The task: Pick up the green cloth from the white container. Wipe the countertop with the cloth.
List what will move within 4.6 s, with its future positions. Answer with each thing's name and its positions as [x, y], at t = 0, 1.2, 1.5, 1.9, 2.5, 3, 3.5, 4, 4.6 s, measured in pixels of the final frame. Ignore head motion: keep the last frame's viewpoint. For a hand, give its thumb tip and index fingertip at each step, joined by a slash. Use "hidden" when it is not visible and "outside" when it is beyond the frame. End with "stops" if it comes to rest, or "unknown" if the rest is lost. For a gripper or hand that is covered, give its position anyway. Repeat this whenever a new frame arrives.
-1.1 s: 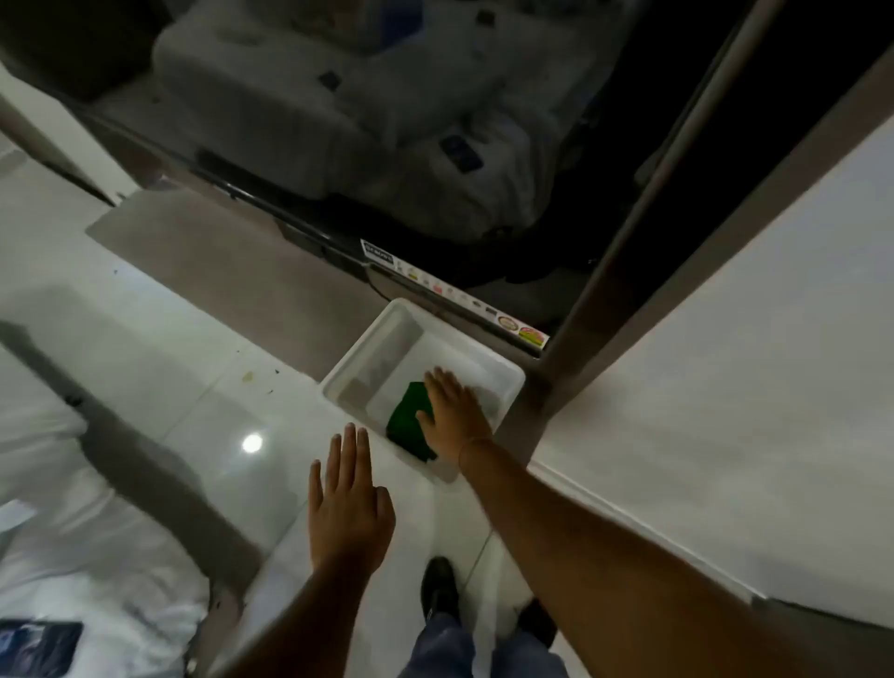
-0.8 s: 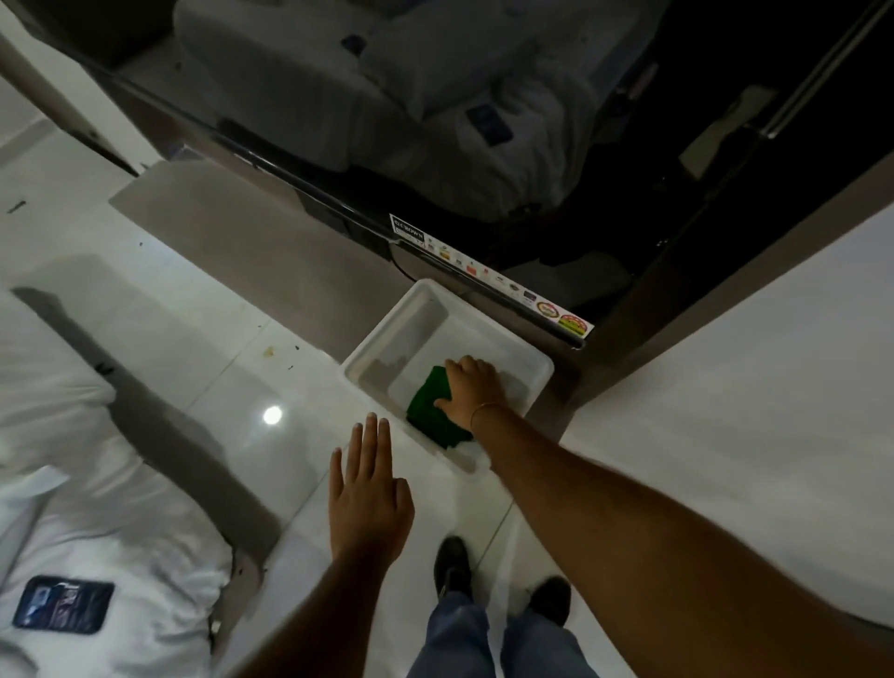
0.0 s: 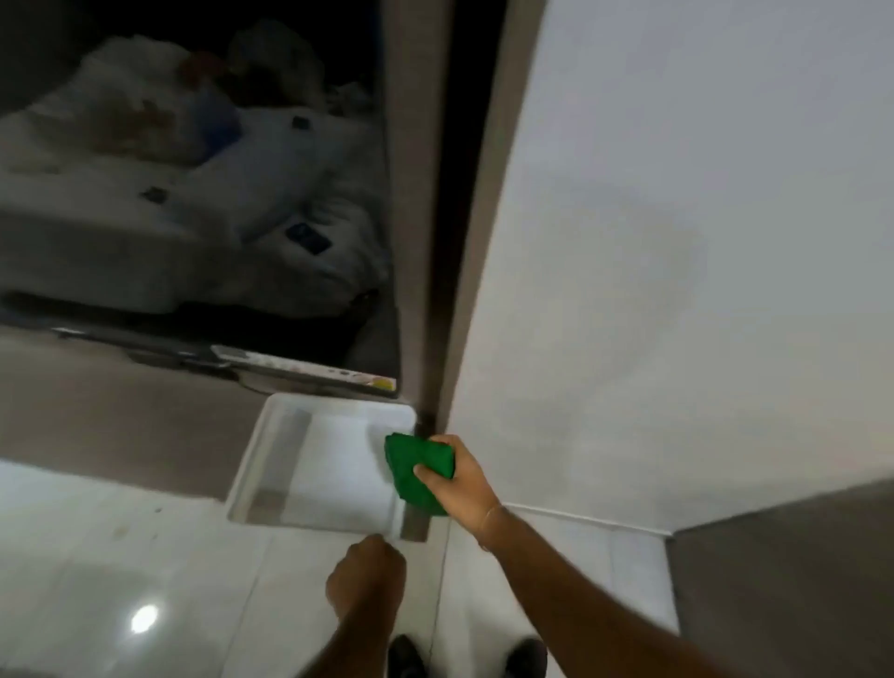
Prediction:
green cloth: [418, 471] outside outside outside outside outside outside outside outside
left hand: [380, 555]/[387, 563] outside outside outside outside outside outside outside outside
right hand: [418, 471]/[427, 449] outside outside outside outside outside outside outside outside

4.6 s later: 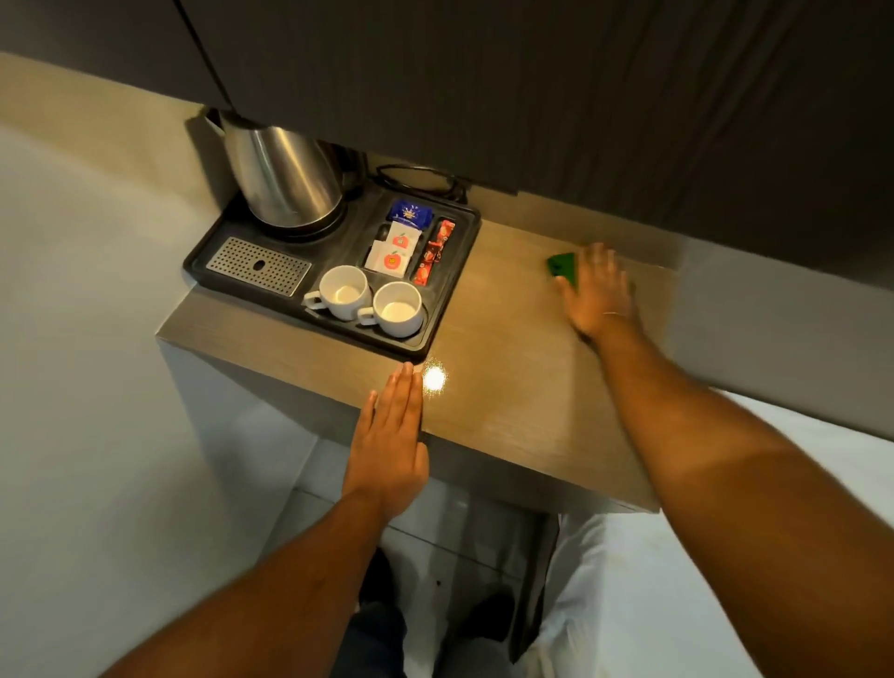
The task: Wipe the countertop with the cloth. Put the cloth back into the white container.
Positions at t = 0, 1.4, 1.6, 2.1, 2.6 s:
green cloth: [578, 271] [195, 377] [92, 556] outside outside
left hand: [415, 440]/[410, 374] [164, 456]/[110, 411] [25, 677]/outside outside outside
right hand: [563, 280]/[587, 255] [210, 401]/[183, 346] [114, 561]/[81, 527] outside outside

